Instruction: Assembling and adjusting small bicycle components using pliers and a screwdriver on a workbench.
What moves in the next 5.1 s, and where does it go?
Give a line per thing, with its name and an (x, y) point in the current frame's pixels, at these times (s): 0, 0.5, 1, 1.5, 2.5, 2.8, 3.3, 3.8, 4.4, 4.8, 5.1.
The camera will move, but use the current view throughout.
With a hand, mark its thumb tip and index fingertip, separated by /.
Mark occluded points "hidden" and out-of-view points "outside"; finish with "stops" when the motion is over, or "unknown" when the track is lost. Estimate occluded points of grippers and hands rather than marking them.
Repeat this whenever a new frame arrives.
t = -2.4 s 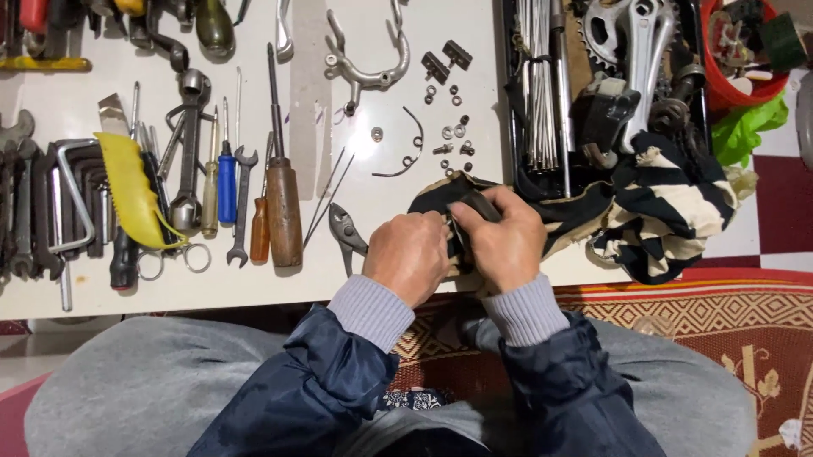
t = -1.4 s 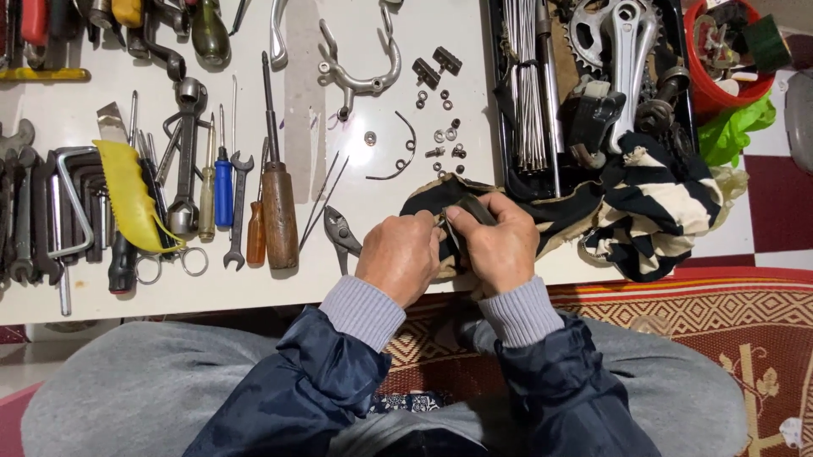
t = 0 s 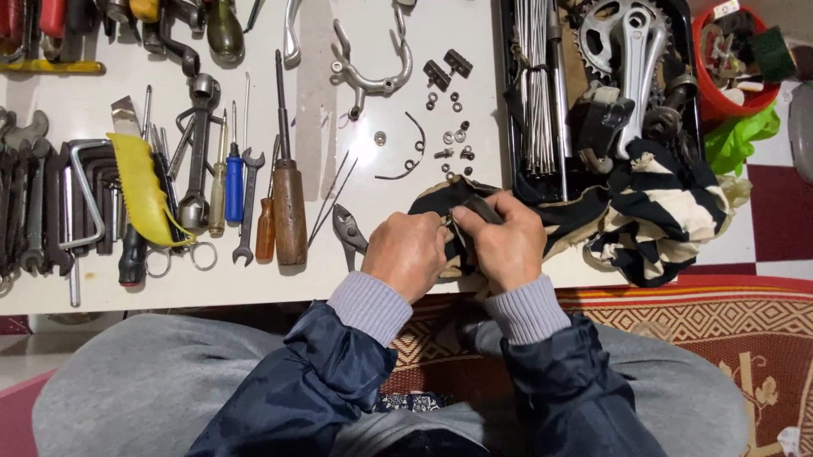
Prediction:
dark gray sanding block: (480, 208) (487, 209) (479, 201) (481, 210) (481, 212) (478, 209) (477, 205) (481, 200) (497, 212) (481, 207) (483, 211)

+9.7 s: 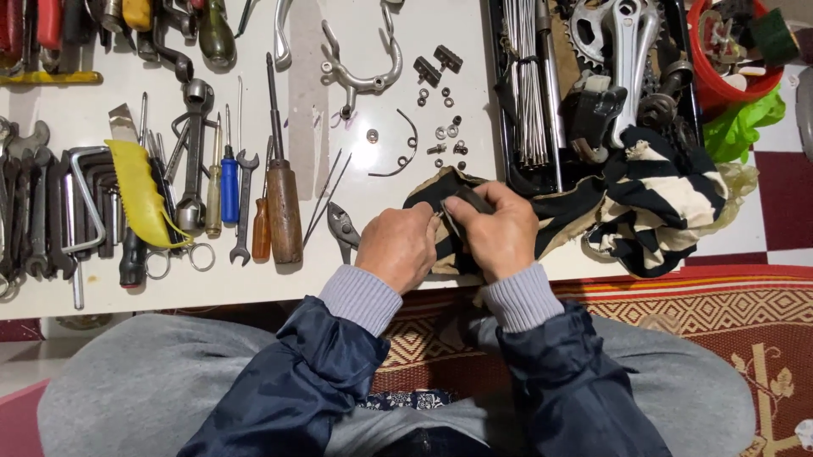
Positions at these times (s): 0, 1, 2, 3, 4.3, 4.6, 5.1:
dark gray sanding block: (473, 199) (474, 198) (469, 192) (478, 206) (480, 210) (481, 209) (482, 216)
right hand: (455, 199)/(464, 202) (452, 200)/(464, 202) (446, 198)/(464, 201) (456, 211)/(474, 216) (461, 211)/(474, 217) (463, 213)/(476, 219) (466, 217)/(478, 224)

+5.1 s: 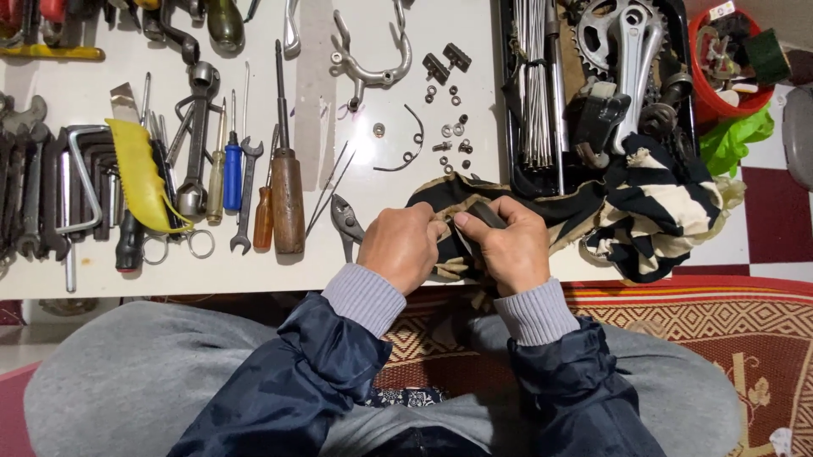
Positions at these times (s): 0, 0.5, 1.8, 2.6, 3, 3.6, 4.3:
dark gray sanding block: (484, 215) (488, 211) (477, 195) (479, 200) (483, 210) (478, 204) (480, 203)
right hand: (467, 215)/(480, 223) (466, 215)/(482, 223) (461, 196)/(477, 203) (459, 200)/(472, 207) (464, 213)/(477, 218) (460, 204)/(474, 209) (462, 203)/(476, 211)

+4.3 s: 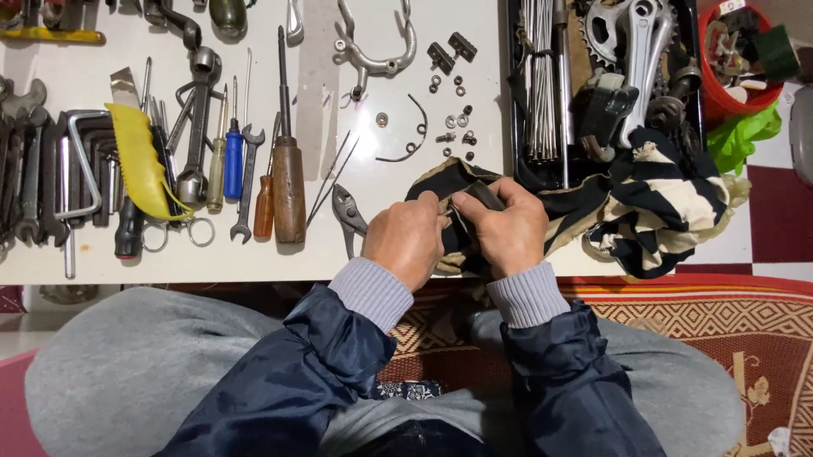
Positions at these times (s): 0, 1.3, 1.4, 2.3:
dark gray sanding block: (483, 196) (482, 200) (477, 191) (499, 199)
right hand: (465, 195)/(479, 204) (460, 198)/(476, 206) (458, 190)/(473, 200) (475, 195)/(493, 216)

